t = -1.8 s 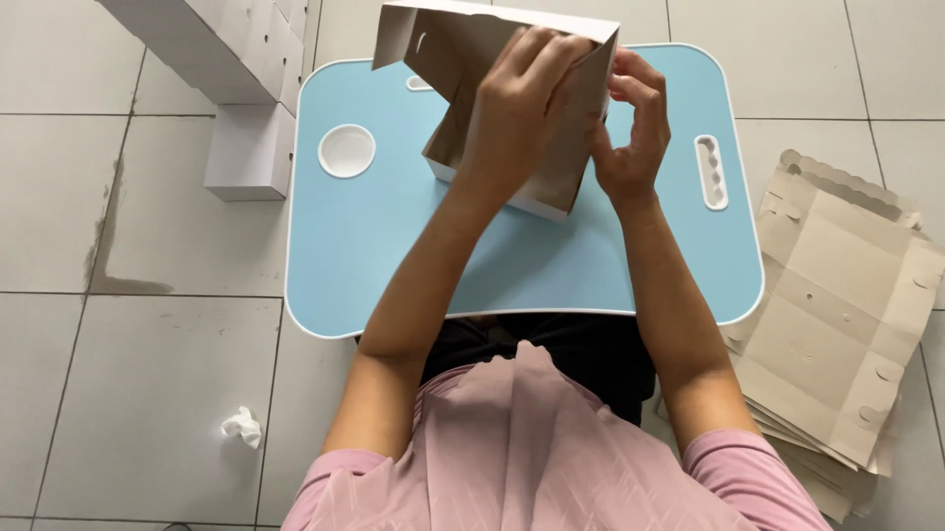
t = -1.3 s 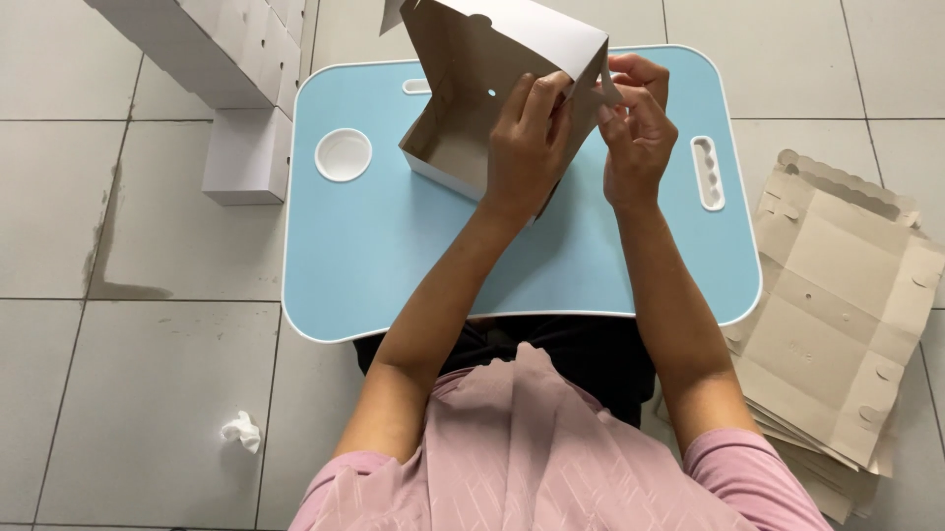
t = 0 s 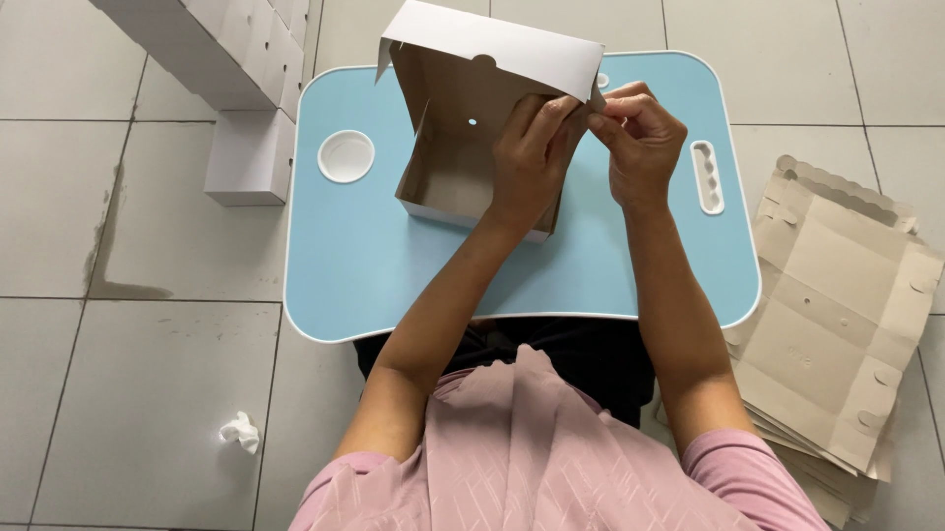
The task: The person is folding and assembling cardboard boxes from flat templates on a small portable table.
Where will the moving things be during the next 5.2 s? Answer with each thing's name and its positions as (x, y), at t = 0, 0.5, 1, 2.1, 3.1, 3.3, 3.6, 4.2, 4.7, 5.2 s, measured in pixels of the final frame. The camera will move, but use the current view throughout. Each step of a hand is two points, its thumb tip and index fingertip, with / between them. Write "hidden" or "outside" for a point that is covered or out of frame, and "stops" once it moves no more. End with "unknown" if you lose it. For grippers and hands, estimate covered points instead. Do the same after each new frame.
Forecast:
white cardboard box: (487, 115) (510, 116) (554, 120) (572, 130) (575, 136) (576, 137) (581, 137) (588, 138) (581, 143) (555, 158)
left hand: (567, 110)/(576, 108) (527, 130)/(548, 103) (496, 124)/(457, 99) (494, 133)/(492, 131) (510, 143)/(506, 136) (512, 147)/(511, 139) (506, 144)/(498, 141) (507, 156)/(504, 151) (535, 188)/(495, 160) (458, 143)/(444, 88)
right hand: (586, 115)/(598, 110) (584, 119)/(613, 103) (652, 70)/(668, 99) (535, 117)/(539, 124) (525, 147)/(525, 150) (526, 149)/(528, 145) (529, 147)/(532, 146) (545, 140)/(548, 125) (528, 142)/(514, 124) (614, 160)/(602, 165)

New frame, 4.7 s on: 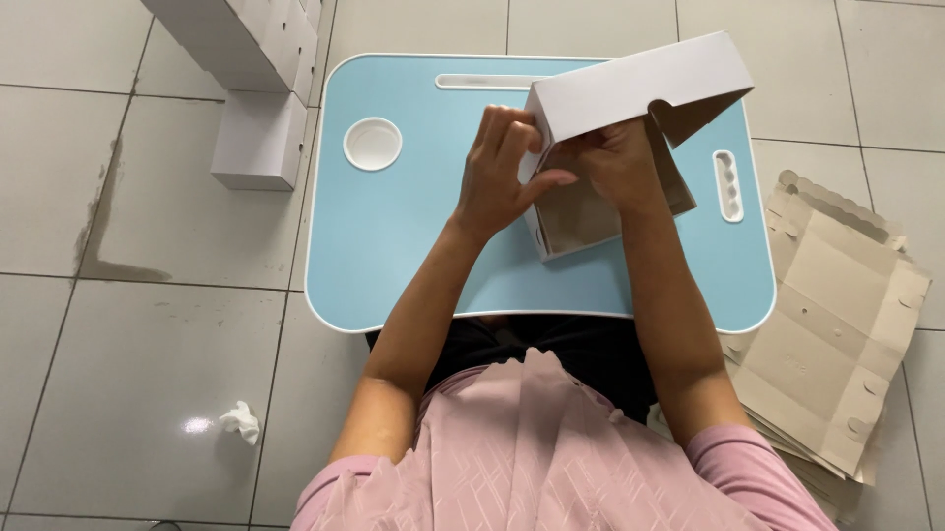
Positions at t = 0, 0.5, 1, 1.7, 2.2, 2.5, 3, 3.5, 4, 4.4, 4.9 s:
white cardboard box: (623, 140) (595, 154) (579, 140) (561, 143) (567, 144) (567, 144) (559, 128) (492, 109) (175, 155) (228, 147) (250, 136)
left hand: (575, 182)/(535, 153) (492, 135)/(489, 77) (488, 120)/(480, 84) (472, 128)/(489, 86) (424, 134)/(483, 79) (500, 117)/(488, 69) (508, 138)/(484, 84) (441, 107)/(414, 67) (170, 198)/(120, 202) (213, 180)/(185, 200) (244, 165)/(222, 183)
right hand: (562, 138)/(551, 119) (647, 160)/(635, 164) (658, 134)/(640, 134) (627, 127)/(626, 87) (659, 126)/(640, 77) (653, 124)/(658, 71) (614, 134)/(620, 93) (574, 101)/(564, 85) (473, 130)/(460, 128) (477, 143)/(467, 139) (480, 144)/(470, 142)

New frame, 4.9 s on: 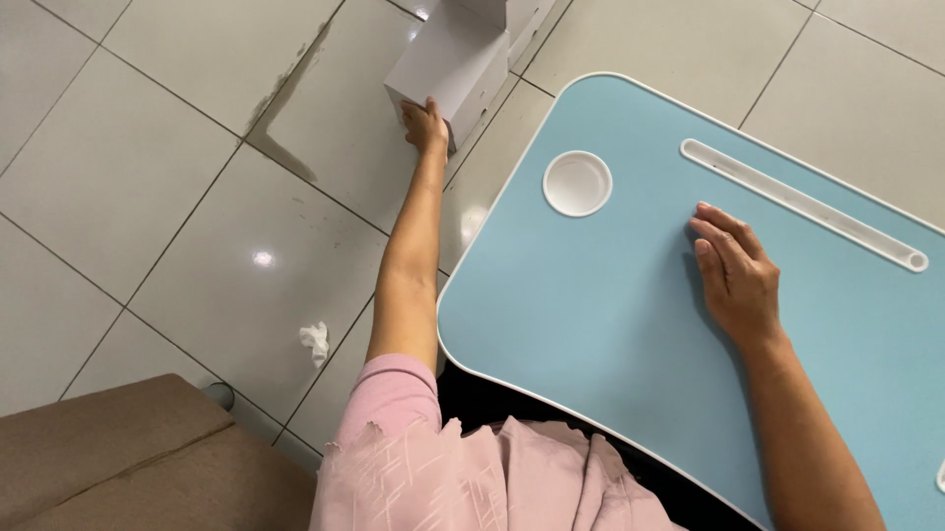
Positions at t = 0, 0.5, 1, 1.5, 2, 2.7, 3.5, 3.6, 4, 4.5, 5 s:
white cardboard box: (449, 74) (479, 35) stops
flat cardboard box template: outside outside outside outside outside outside (916, 322) (912, 322) (917, 340) (921, 326) outside
left hand: (425, 94)/(396, 99) (552, 139)/(559, 78) (698, 324)/(716, 271) (915, 446)/outside (943, 476)/outside (928, 445)/outside (661, 268)/(685, 208) (648, 277)/(686, 217) (629, 388)/(673, 315) (630, 371)/(667, 317) (698, 309)/(734, 297)
right hand: (706, 240)/(692, 226) (691, 283)/(693, 260) (807, 355)/(818, 330) (916, 488)/outside (865, 517)/outside outside (686, 248)/(706, 218) (684, 248)/(706, 218) (712, 301)/(724, 266) (736, 439)/(769, 396) (834, 368)/(829, 356)

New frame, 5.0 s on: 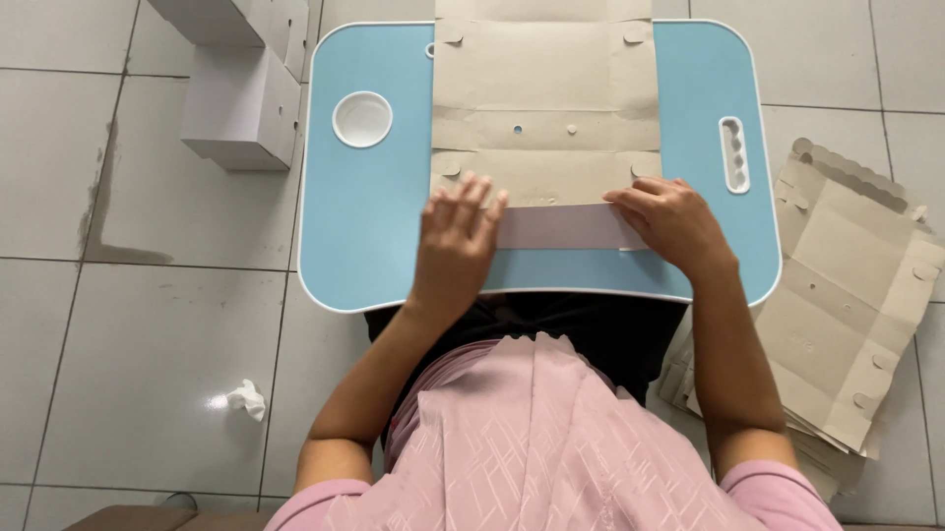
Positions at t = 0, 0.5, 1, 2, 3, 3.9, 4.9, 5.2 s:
left hand: (496, 219)/(506, 195) (543, 301)/(535, 236) (546, 313)/(534, 237) (460, 160)/(455, 128) (555, 172)/(554, 122) (557, 174)/(554, 123) (509, 59)/(493, 20) (511, 61)/(494, 22)
right hand: (619, 207)/(611, 201) (525, 291)/(538, 232) (517, 307)/(537, 234) (678, 152)/(693, 123) (569, 92)/(559, 58) (555, 67)/(560, 76) (534, 73)/(544, 74) (545, 69)/(558, 34)

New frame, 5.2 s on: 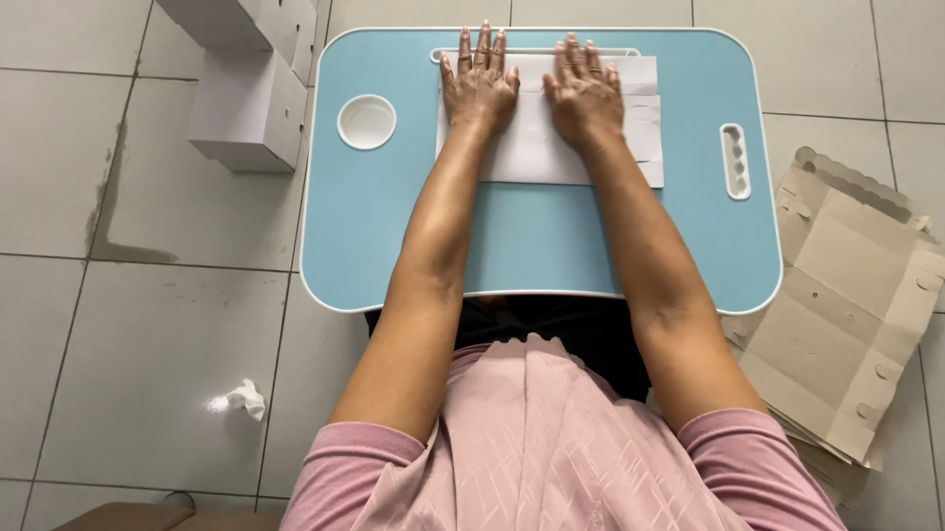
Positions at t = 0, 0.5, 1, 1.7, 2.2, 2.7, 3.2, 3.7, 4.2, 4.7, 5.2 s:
left hand: (515, 66)/(499, 29) (591, 102)/(589, 65) (505, 79)/(489, 37) (538, 170)/(541, 124) (525, 154)/(518, 113) (524, 157)/(517, 114) (595, 130)/(582, 89) (491, 112)/(472, 69) (492, 111)/(475, 70) (571, 97)/(565, 56) (517, 97)/(513, 58)
right hand: (548, 74)/(560, 41) (595, 71)/(622, 40) (532, 94)/(550, 57) (590, 83)/(617, 50) (538, 214)/(533, 166) (525, 126)/(534, 89) (602, 108)/(618, 73) (576, 113)/(587, 76) (576, 87)/(592, 50) (592, 88)/(610, 54) (589, 87)/(609, 53)

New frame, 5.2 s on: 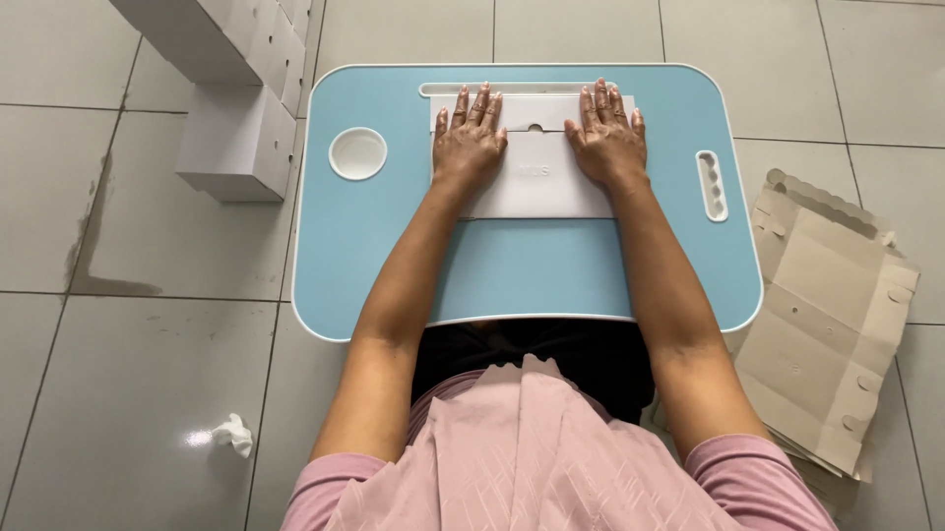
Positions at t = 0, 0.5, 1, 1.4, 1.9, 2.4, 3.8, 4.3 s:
flat cardboard box template: (534, 156) (535, 156) (531, 155) (530, 156) (529, 157) (526, 154) (520, 153) (528, 194)
left hand: (501, 129)/(497, 93) (499, 130)/(494, 94) (484, 134)/(478, 96) (468, 135)/(458, 97) (522, 165)/(515, 128) (484, 194)/(479, 152) (459, 163)/(456, 169) (511, 305)/(515, 269)
right hand: (570, 120)/(586, 88) (511, 127)/(520, 92) (580, 115)/(594, 84) (483, 169)/(485, 130) (564, 152)/(575, 119) (565, 149)/(574, 118) (596, 166)/(611, 176) (534, 305)/(532, 280)

